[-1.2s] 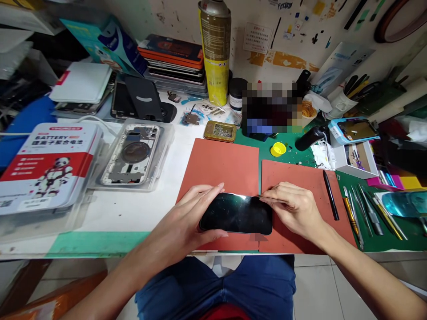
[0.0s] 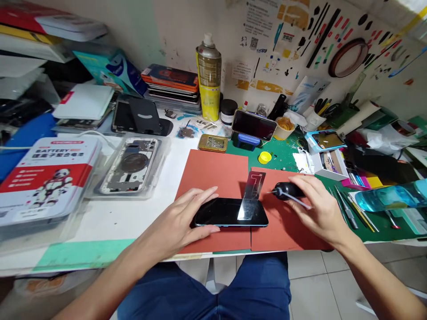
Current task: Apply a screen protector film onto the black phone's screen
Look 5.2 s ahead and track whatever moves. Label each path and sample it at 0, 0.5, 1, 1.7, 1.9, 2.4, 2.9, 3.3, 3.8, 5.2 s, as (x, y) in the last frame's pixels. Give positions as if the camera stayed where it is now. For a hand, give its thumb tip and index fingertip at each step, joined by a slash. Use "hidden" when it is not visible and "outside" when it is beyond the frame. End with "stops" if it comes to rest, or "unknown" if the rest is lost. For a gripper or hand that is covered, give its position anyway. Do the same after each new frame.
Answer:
thin shiny pry card: (254, 186) (254, 186) (254, 185) (255, 191) (257, 190) (255, 195) (250, 196) (253, 191) (252, 186) (253, 195)
small black dispenser bottle: (288, 191) (277, 198) (275, 198) (299, 147) (289, 140) (285, 143) stops
left hand: (215, 224)/(219, 189) (216, 226)/(218, 187) (217, 227)/(218, 186) (216, 232)/(218, 191) (215, 232)/(218, 193) (217, 233)/(221, 196) (218, 235)/(222, 195) (221, 233)/(225, 197) (221, 233)/(225, 197) (222, 232)/(226, 193)
right hand: (292, 196)/(286, 178) (292, 202)/(271, 190) (290, 202)/(269, 193) (291, 151)/(296, 145) (281, 148)/(288, 144) (256, 200)/(253, 202) (252, 199)/(247, 203) (248, 198)/(247, 201) (246, 196)/(245, 199) (252, 196)/(243, 200)

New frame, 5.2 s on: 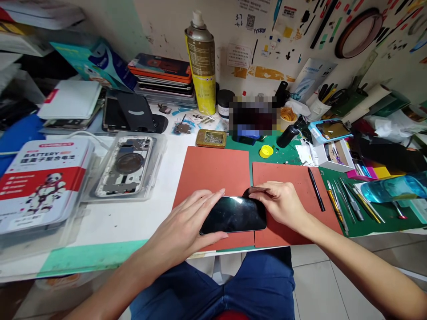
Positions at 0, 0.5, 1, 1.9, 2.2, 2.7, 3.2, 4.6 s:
thin shiny pry card: (255, 191) (257, 190) (255, 183) (254, 196) (252, 194) (252, 184) (252, 184) (248, 183)
right hand: (254, 192)/(245, 197) (256, 192)/(247, 196) (250, 192)/(249, 196) (257, 196)/(245, 200) (253, 193)/(245, 197) (249, 191)/(247, 196) (248, 191)/(246, 196) (244, 191)/(242, 195)

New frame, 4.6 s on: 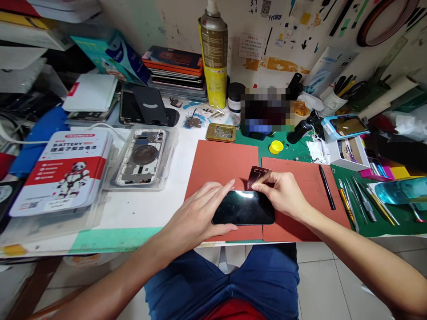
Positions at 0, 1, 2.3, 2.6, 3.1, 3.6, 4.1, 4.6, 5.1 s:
black smartphone: (242, 208) (242, 208) (242, 209) (241, 210) (244, 208) (243, 207) (243, 207) (244, 204) (245, 200)
thin shiny pry card: (258, 178) (256, 182) (256, 188) (256, 186) (255, 180) (255, 180) (255, 180) (252, 175) (250, 172)
small black dispenser bottle: (300, 132) (300, 132) (300, 132) (302, 131) (312, 167) (279, 191) (294, 188) (302, 130) (298, 131)
left hand: (235, 225)/(237, 181) (235, 226)/(237, 180) (234, 229)/(236, 181) (227, 224)/(229, 183) (228, 221)/(228, 182) (229, 224)/(227, 180) (229, 224)/(226, 180) (228, 217)/(228, 177) (229, 212)/(227, 173)
right hand: (253, 185)/(251, 189) (252, 186)/(249, 192) (256, 195)/(253, 187) (296, 139)/(315, 125) (306, 170)/(307, 150) (293, 195)/(271, 189) (296, 193)/(295, 176) (293, 132)/(300, 132) (268, 178)/(267, 177)

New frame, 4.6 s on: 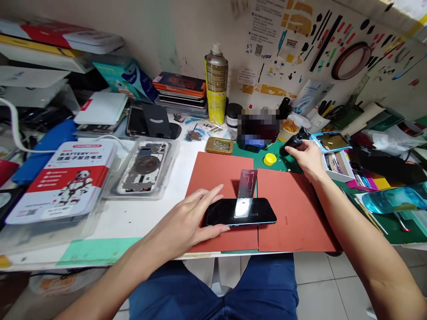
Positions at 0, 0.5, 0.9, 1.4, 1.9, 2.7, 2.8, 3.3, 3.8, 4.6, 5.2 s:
thin shiny pry card: (248, 184) (246, 181) (249, 187) (251, 191) (249, 186) (249, 196) (246, 197) (241, 186) (240, 196) (238, 195) (234, 185)
left hand: (225, 225)/(225, 186) (225, 220)/(224, 182) (226, 235)/(226, 192) (224, 236)/(227, 195) (225, 234)/(229, 193) (225, 234)/(226, 192) (226, 233)/(226, 193) (226, 233)/(227, 193) (223, 233)/(220, 192) stops
right hand: (285, 145)/(291, 146) (262, 187)/(262, 187) (249, 196)/(251, 198) (245, 198)/(241, 200) (243, 194)/(244, 199) (248, 197)/(241, 202) (246, 197)/(237, 204) (236, 193)/(236, 198) (238, 198)/(231, 202) (231, 200)/(227, 200) (229, 192)/(231, 196)

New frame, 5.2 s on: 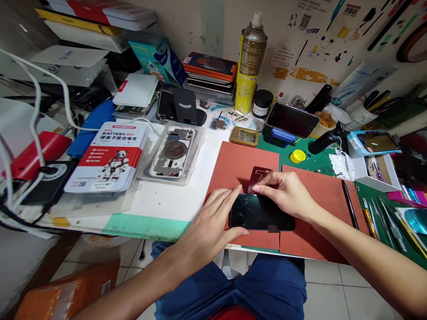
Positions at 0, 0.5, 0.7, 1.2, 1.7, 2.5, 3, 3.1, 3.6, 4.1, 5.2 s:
black smartphone: (261, 212) (260, 213) (260, 212) (261, 212) (263, 212) (267, 196) (274, 222) (273, 223) (269, 221) stops
thin shiny pry card: (260, 180) (262, 188) (258, 191) (287, 191) (296, 179) (324, 225) (280, 208) (279, 205) (282, 191) (281, 192) (278, 199)
left hand: (246, 227)/(245, 186) (246, 229)/(245, 185) (245, 228)/(244, 184) (244, 226)/(242, 184) (250, 227)/(252, 185) (281, 198)/(247, 156) (265, 255)/(240, 213) (261, 259)/(242, 218) (248, 244)/(249, 195) (245, 234)/(250, 195) (244, 234)/(251, 195)
right hand: (254, 187)/(255, 191) (257, 192)/(252, 193) (256, 193)/(250, 196) (284, 192)/(278, 195) (287, 184)/(289, 189) (317, 232)/(298, 224) (279, 224)/(276, 222) (274, 218)/(275, 221) (276, 197)/(273, 200) (274, 197)/(272, 201) (277, 199)/(267, 204)

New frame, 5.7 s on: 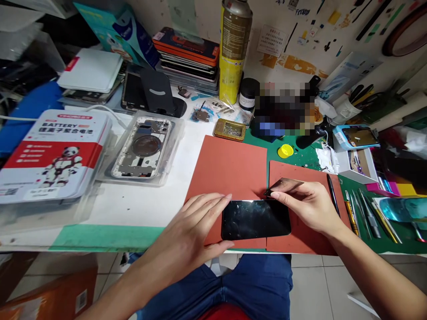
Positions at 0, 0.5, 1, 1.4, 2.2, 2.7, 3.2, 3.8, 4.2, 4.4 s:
thin shiny pry card: (282, 187) (280, 190) (279, 191) (280, 194) (259, 198) (257, 189) (245, 191) (246, 186) stops
small black dispenser bottle: (310, 138) (310, 138) (310, 138) (310, 138) (310, 138) (310, 138) (295, 160) (265, 207) (260, 208) (261, 207)
right hand: (273, 194)/(270, 195) (274, 194)/(270, 198) (275, 196)/(271, 196) (276, 196)/(269, 197) (265, 200)/(255, 202) (268, 194)/(266, 183) unknown

